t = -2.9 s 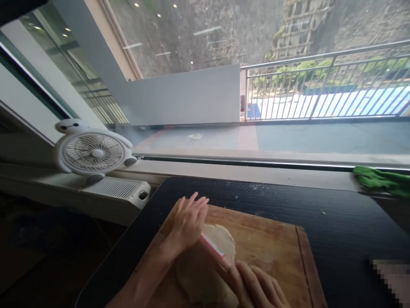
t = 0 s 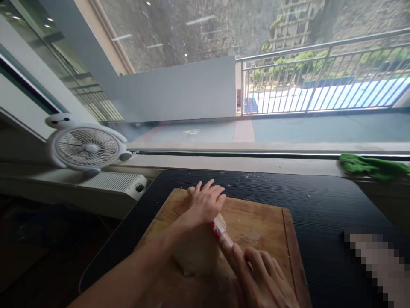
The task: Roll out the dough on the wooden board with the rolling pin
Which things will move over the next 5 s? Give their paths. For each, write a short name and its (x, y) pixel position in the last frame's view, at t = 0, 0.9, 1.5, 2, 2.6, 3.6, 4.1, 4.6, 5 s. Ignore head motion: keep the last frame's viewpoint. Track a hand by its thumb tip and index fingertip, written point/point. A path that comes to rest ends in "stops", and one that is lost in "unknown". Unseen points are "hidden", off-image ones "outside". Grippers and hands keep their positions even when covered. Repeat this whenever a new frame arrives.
wooden rolling pin with red and white label: (223, 238) (206, 243) (215, 237) (227, 225) (220, 232) (212, 250) (196, 230) (194, 249) (198, 238)
left hand: (224, 196)/(225, 191) (195, 218)/(201, 204) (203, 215)/(208, 203) (225, 190)/(222, 183) (215, 200)/(213, 192) (199, 236)/(205, 218) (184, 204)/(184, 191) (169, 239)/(171, 217) (189, 214)/(193, 202)

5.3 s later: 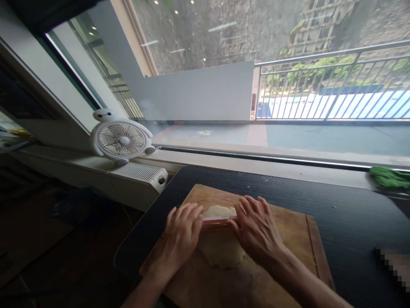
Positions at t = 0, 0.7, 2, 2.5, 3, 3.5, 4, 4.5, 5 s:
wooden rolling pin with red and white label: (217, 221) (214, 259) (221, 220) (218, 227) (220, 223) (224, 205) (215, 240) (225, 203) (217, 228)
left hand: (199, 219)/(202, 209) (195, 264)/(198, 250) (207, 205)/(206, 201) (200, 215)/(202, 213) (204, 205)/(205, 200) (213, 188)/(209, 187) (198, 231)/(200, 217) (215, 185)/(212, 186) (200, 206)/(204, 196)
right hand: (232, 221)/(234, 209) (235, 274)/(237, 242) (233, 209)/(238, 200) (229, 222)/(233, 215) (228, 218)/(234, 213) (232, 202)/(240, 198) (227, 252)/(233, 229) (235, 201)/(242, 201) (235, 252)/(234, 233)

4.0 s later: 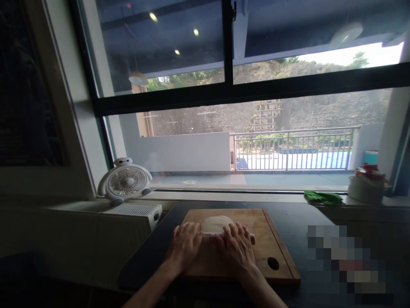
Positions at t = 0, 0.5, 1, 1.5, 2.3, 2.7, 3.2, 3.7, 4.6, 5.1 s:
wooden rolling pin with red and white label: (213, 237) (218, 219) (213, 233) (219, 226) (221, 219) (221, 224) (219, 232) (219, 223) (219, 224) (217, 232)
left hand: (201, 232)/(201, 225) (210, 206)/(207, 210) (200, 220)/(201, 216) (211, 213)/(210, 216) unknown
right hand: (222, 236)/(225, 227) (224, 211)/(229, 213) (227, 238)/(226, 231) (231, 221)/(233, 224) (231, 212)/(234, 208) (232, 217)/(236, 214) (231, 224)/(232, 226) (229, 209)/(234, 206) (230, 211)/(235, 213) (229, 221)/(233, 227)

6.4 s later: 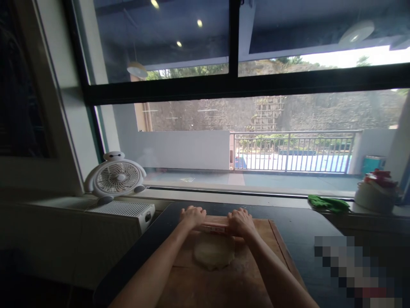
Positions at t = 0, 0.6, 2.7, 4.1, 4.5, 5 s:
wooden rolling pin with red and white label: (216, 228) (216, 245) (214, 235) (216, 258) (207, 252) (211, 261)
left hand: (205, 211)/(203, 216) (203, 226)/(206, 220) (218, 240)/(215, 222) (197, 292)/(206, 267) (188, 273)/(191, 260) (194, 282)/(198, 261)
right hand: (229, 216)/(234, 216) (239, 268)/(229, 248) (245, 226)/(245, 224) (234, 225)/(231, 222) (213, 221)/(216, 214) (233, 236)/(233, 228)

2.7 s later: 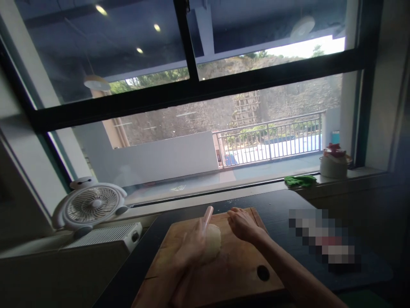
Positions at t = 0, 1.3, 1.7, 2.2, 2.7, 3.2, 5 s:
wooden rolling pin with red and white label: (200, 236) (202, 256) (194, 253) (197, 260) (189, 248) (191, 258) (199, 237)
left hand: (203, 239)/(200, 224) (185, 292)/(192, 267) (175, 278)/(178, 265) (180, 283)/(183, 264) (167, 264)/(170, 267) (171, 258)/(173, 265) (185, 222)/(186, 227)
right hand: (226, 220)/(227, 218) (216, 222)/(215, 220) (198, 223)/(201, 216) (215, 232)/(216, 224) (195, 223)/(200, 218) (209, 233)/(213, 226) (208, 223)/(211, 221)

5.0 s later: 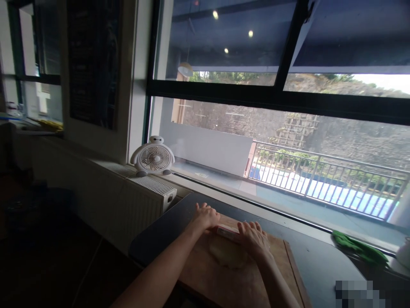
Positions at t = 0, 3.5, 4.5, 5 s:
wooden rolling pin with red and white label: (227, 233) (220, 232) (200, 242) (214, 254)
left hand: (219, 211)/(217, 216) (224, 243)/(225, 227) (188, 254)/(194, 242) (193, 272)/(206, 253)
right hand: (241, 226)/(242, 225) (266, 244)/(259, 241) (208, 222)/(211, 220) (232, 252)/(238, 235)

